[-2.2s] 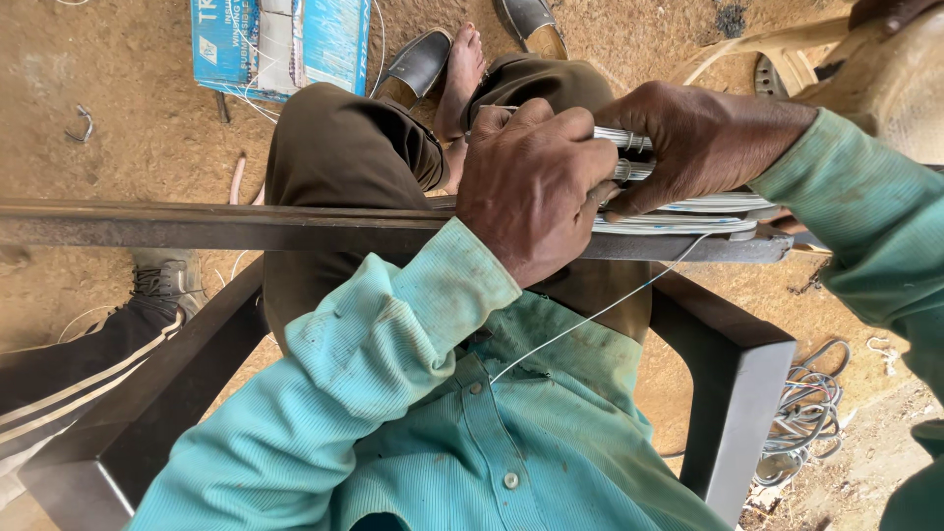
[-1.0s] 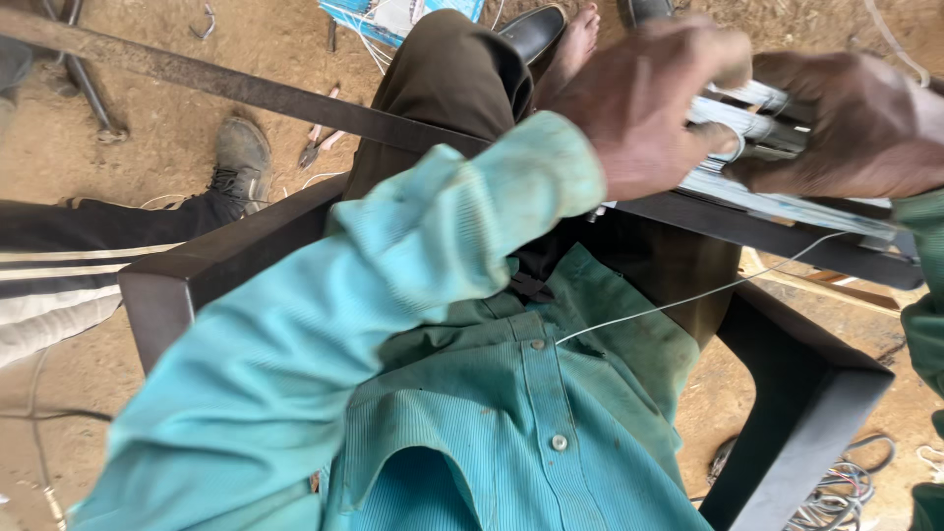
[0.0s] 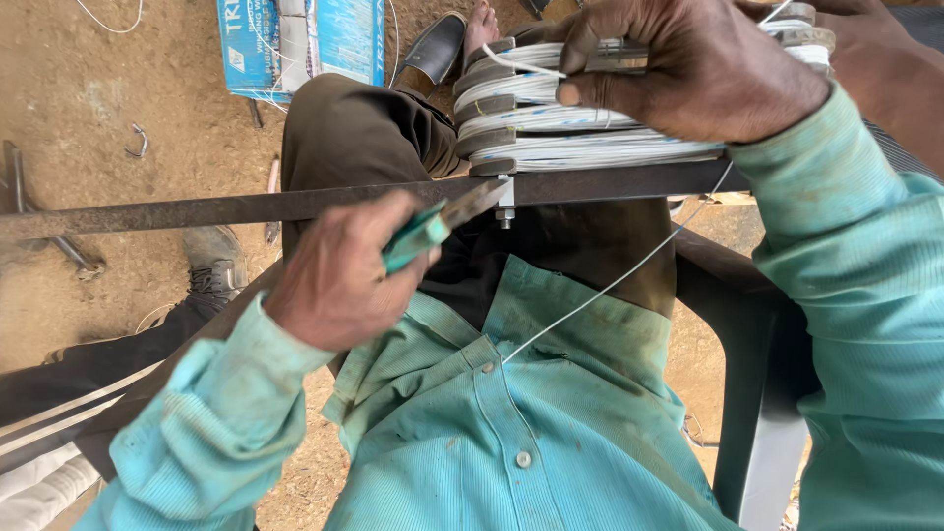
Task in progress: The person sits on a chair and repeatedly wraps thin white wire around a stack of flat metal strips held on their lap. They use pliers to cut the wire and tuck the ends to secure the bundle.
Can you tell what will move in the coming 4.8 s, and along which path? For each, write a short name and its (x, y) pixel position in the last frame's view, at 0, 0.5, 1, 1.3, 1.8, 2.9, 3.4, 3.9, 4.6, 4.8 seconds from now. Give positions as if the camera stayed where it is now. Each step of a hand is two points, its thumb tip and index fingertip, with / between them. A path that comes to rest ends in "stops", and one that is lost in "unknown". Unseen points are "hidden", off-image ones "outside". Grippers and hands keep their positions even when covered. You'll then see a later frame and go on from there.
teal-handled pliers: (431, 229) (504, 109) (514, 106) (515, 119) (516, 132) (433, 329) stops
short white wire piece: (524, 66) (530, 58) (529, 60) (530, 64) (540, 32) (545, 71) (520, 37) (520, 40) (515, 35) (505, 29)
left hand: (431, 249)/(403, 247) (445, 107)/(448, 78) (461, 103)/(462, 64) (459, 118)/(451, 87) (493, 113)/(458, 98) (535, 61)/(535, 68) (500, 3)/(503, 22) (503, 11)/(504, 28) (502, 5)/(500, 24) (508, 42)/(500, 51)
right hand: (561, 100)/(570, 81) (565, 100)/(564, 80) (568, 102)/(567, 80) (563, 104)/(565, 88) (577, 92)/(580, 80) (573, 108)/(556, 89) (574, 89)/(567, 67) (660, 171)/(668, 143) (617, 185)/(618, 136) (625, 176)/(614, 138)

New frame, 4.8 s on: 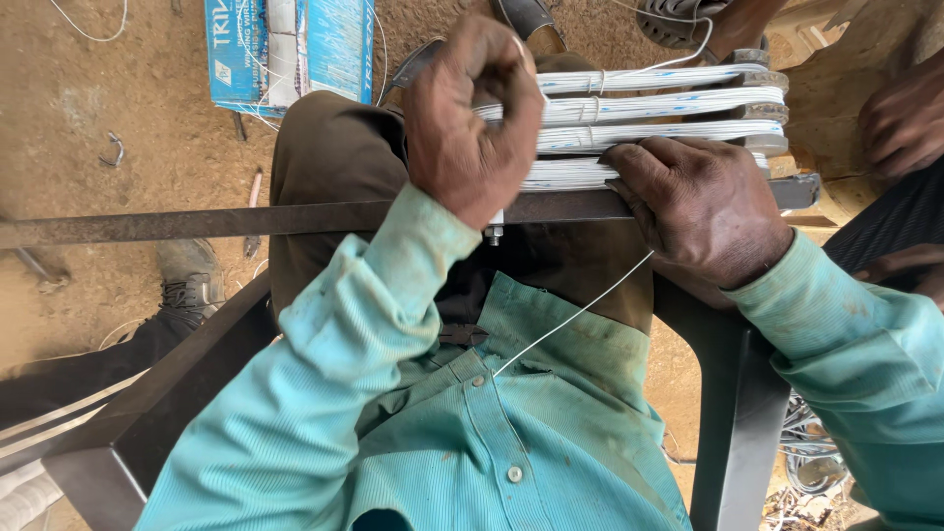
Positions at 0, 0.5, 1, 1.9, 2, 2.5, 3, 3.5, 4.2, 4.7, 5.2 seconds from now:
long metal winding frame with white wire coils: (558, 153) (551, 142) (547, 148) (549, 148) (550, 149) (550, 142) (548, 122) (560, 147) (563, 146) (566, 106) (568, 107)
short white wire piece: (524, 59) (578, 190) (589, 192) (592, 203) (593, 200) (608, 170) (613, 170) (602, 176) (604, 183) (612, 174) (614, 171)
left hand: (525, 70)/(518, 78) (575, 200)/(563, 198) (582, 215)/(574, 218) (580, 234)/(583, 221) (576, 236)/(581, 224) (579, 219)/(585, 215) (608, 174)/(592, 172) (590, 232)/(590, 218) (590, 224)/(587, 215) (610, 173)/(596, 168) (620, 172)/(596, 169)
right hand: (624, 197)/(615, 162) (619, 186)/(602, 148) (608, 196)/(597, 148) (598, 191)/(598, 148) (602, 185)/(604, 148) (619, 168)/(623, 154) (627, 166)/(632, 169) (627, 179)/(623, 155) (623, 194)/(606, 161) (631, 195)/(608, 157) (622, 191)/(607, 150)

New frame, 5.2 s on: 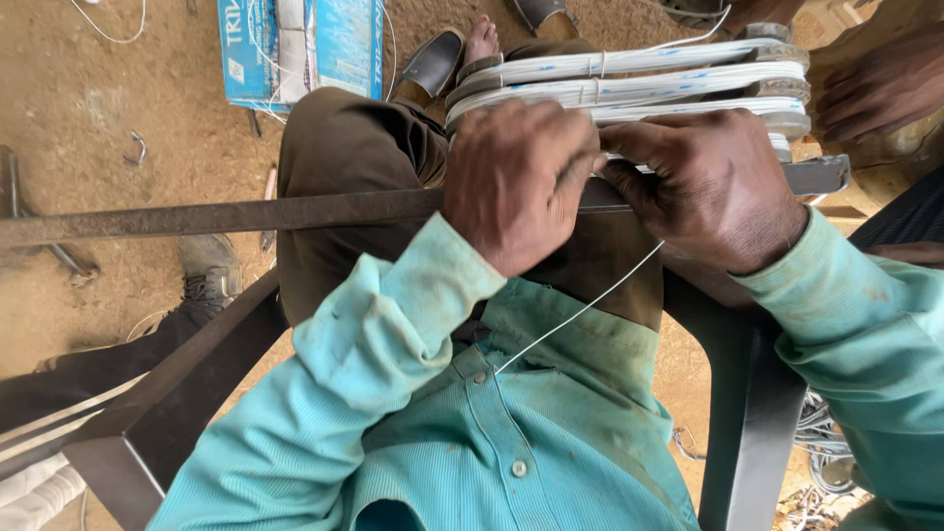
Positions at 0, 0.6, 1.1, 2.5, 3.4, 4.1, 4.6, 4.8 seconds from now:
long metal winding frame with white wire coils: (553, 94) (553, 103) (551, 102) (570, 139) (528, 168) (537, 152) (535, 152) (532, 158)
short white wire piece: (602, 159) (598, 150) (600, 148) (581, 154) hidden hidden hidden hidden
left hand: (607, 160)/(583, 157) (581, 164)/(591, 142) (581, 165)/(594, 135) (560, 167)/(554, 128) (476, 151)/(456, 113) (400, 151)/(373, 151) (384, 151)/(363, 153) (381, 154)/(360, 152)
right hand: (611, 179)/(594, 138) (608, 172)/(616, 136) (613, 177)/(619, 113) (600, 178)/(602, 128) (588, 193)/(574, 153) (547, 362)/(525, 292) outside/(933, 48) outside/(896, 144)

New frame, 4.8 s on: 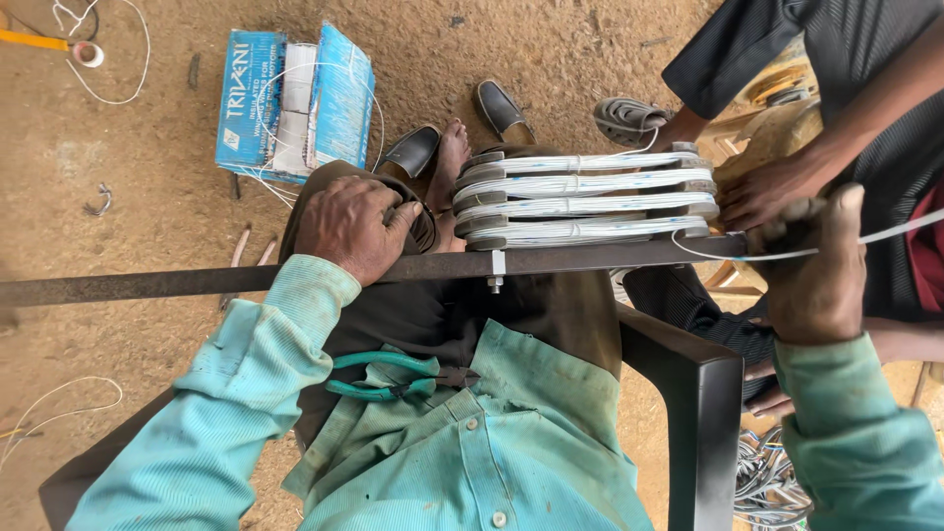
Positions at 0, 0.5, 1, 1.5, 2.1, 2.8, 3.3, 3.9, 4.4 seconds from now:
long metal winding frame with white wire coils: (537, 221) (525, 226) (521, 228) (539, 245) (524, 273) (523, 268) (512, 250) (521, 238) (522, 251)
left hand: (416, 204)/(394, 202) (401, 211)/(384, 203) (392, 226)/(377, 220) (419, 239)/(401, 238) (400, 293)/(341, 205) (342, 288)/(283, 270) (339, 260)/(281, 250) (326, 240)/(269, 206) (354, 241)/(293, 224)
right hand: (861, 209)/(793, 236) (792, 261)/(733, 185) (640, 167)/(650, 138) (704, 175)/(679, 200) (706, 238)/(714, 190) (707, 194)/(688, 179) (764, 185)/(707, 181) (800, 271)/(741, 270) (608, 354)/(627, 341)

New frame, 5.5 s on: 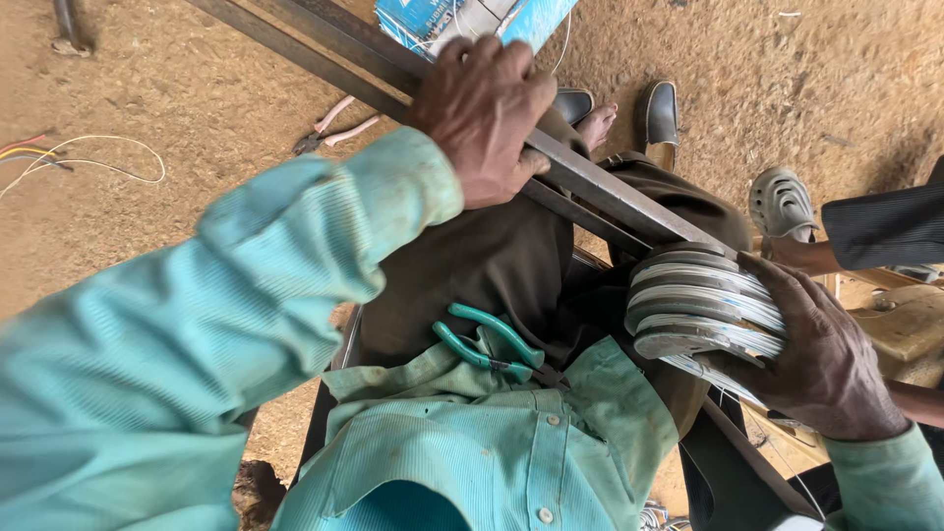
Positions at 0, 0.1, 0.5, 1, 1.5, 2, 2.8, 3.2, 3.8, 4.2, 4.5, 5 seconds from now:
long metal winding frame with white wire coils: (681, 288) (679, 281) (654, 274) (544, 250) (331, 244) hidden hidden hidden (485, 299) (663, 362) (690, 363) (738, 354)
left hand: (556, 161)/(534, 91) (534, 157)/(509, 138) (403, 185)/(408, 182) (407, 173)/(405, 175) (427, 188)/(423, 189) (442, 208)/(444, 209) (450, 191)/(447, 199) (454, 191)/(449, 204) (467, 175)/(469, 169) (415, 189)/(410, 179) (402, 196)/(399, 187) (481, 143)/(481, 127)
right hand: (704, 361)/(750, 255) (715, 348)/(751, 253) (718, 328)/(726, 242) (578, 118)/(583, 104) (541, 66)/(544, 78) (564, 56)/(559, 73) (549, 68)/(577, 94) (546, 64)/(575, 81) (616, 244)/(641, 200) (717, 405)/(731, 323) (732, 436)/(739, 343) (728, 407)/(763, 328)

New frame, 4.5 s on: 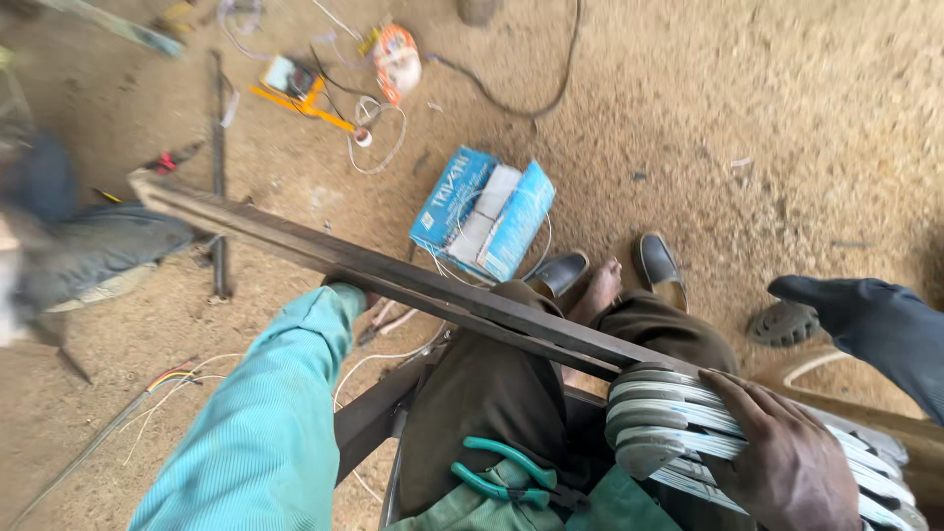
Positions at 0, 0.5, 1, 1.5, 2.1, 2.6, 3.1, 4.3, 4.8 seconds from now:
long metal winding frame with white wire coils: (664, 401) (683, 414) (688, 445) (715, 441) (703, 402) (703, 402) (693, 381) (668, 360) (674, 361)
thin white scrap wire: hidden hidden hidden (487, 325) (662, 320) (665, 319) (638, 317) (624, 228) (572, 213)
left hand: (377, 290)/(373, 279) (398, 278)/(395, 260) (692, 379)/(695, 356) (723, 365)/(731, 353) (656, 367)/(642, 360) (663, 357)/(654, 350) (640, 347)/(633, 341) (593, 297)/(614, 268) (543, 264)/(572, 242)
right hand: (722, 463)/(706, 367) (690, 463)/(708, 372) (674, 400)/(666, 373) (686, 360)/(684, 332) (733, 324)/(724, 326) (763, 338)/(738, 307) (666, 416)/(668, 381) (730, 412)/(750, 389) (719, 407)/(744, 386)

